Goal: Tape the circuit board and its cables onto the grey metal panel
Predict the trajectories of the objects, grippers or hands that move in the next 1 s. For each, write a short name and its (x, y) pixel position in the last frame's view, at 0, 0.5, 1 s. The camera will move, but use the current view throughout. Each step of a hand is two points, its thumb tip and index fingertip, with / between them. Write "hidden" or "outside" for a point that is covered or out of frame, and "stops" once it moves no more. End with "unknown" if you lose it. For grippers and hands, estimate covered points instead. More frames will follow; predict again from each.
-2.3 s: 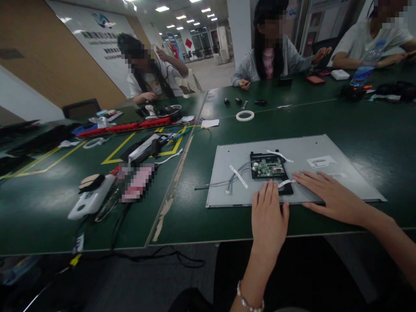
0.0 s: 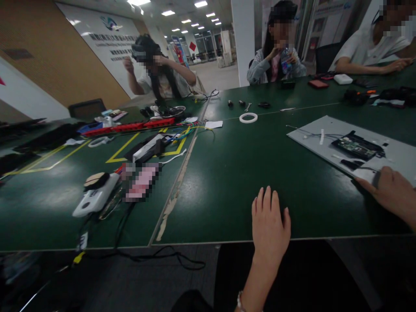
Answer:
grey metal panel: (361, 153) (372, 144) (383, 137)
circuit board in black bracket with cables: (356, 147) (370, 141) (384, 135)

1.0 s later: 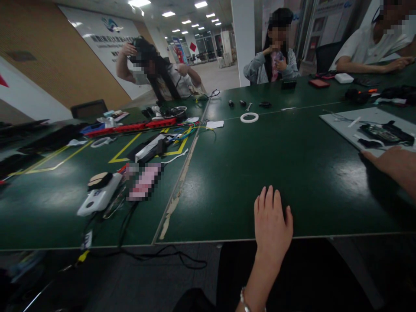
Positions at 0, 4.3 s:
grey metal panel: (384, 135) (377, 129)
left hand: (287, 208)/(280, 192) (297, 205)/(296, 192)
right hand: (363, 150)/(395, 153) (362, 163)/(363, 162)

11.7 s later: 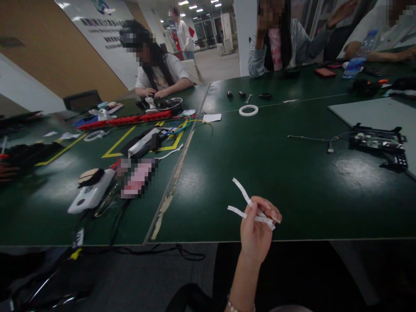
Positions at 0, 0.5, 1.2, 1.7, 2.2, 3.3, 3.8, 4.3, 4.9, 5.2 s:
grey metal panel: (387, 128) (387, 128) (387, 128) (387, 128) (387, 128) (387, 128) (389, 130) (390, 131) (364, 141) (346, 145)
circuit board in black bracket with cables: (378, 141) (378, 141) (370, 144) (316, 151) (273, 164) (256, 164) stops

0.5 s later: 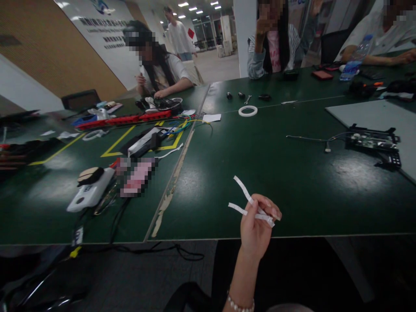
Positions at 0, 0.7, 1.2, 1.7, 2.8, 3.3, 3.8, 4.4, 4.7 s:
grey metal panel: (385, 128) (385, 128) (385, 128) (385, 128) (385, 128) (384, 130) (384, 131) (360, 140) (343, 144)
circuit board in black bracket with cables: (373, 142) (364, 142) (312, 148) (271, 161) (255, 162) stops

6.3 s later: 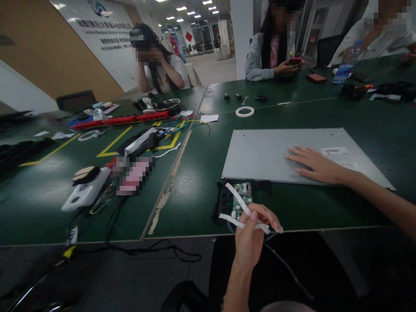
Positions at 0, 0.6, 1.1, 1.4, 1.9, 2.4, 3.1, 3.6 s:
circuit board in black bracket with cables: (240, 198) (239, 200) (265, 165) (285, 152) (287, 151) (287, 151) (285, 149) (274, 150)
bunch of white tape strips: (244, 215) (213, 231) (178, 251) (163, 258) (142, 273) (204, 189) (237, 166) (233, 180)
left hand: (255, 211)/(268, 223) (227, 223)/(242, 233) (194, 239)/(205, 250) (185, 245)/(195, 255) (165, 255)/(178, 259) (221, 186)/(230, 194) (238, 168)/(241, 164) (223, 192)/(227, 179)
right hand: (297, 171)/(286, 157) (255, 190)/(258, 185) (290, 170)/(296, 169) (307, 162)/(315, 168) (348, 229)/(343, 214) (315, 177)/(310, 162) (297, 160)/(297, 152) (285, 161)/(286, 153)

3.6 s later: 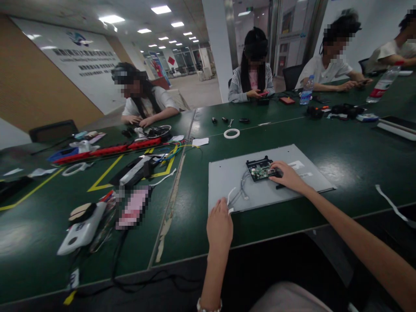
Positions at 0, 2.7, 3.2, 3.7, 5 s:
bunch of white tape strips: (231, 199) (211, 228) (213, 224) (218, 218) hidden
white tape strip: (394, 206) (394, 206) hidden hidden (263, 166)
left hand: (224, 211)/(225, 199) (217, 213)/(224, 204) (219, 210)/(228, 203) (224, 207)/(231, 201) (257, 167)/(259, 167)

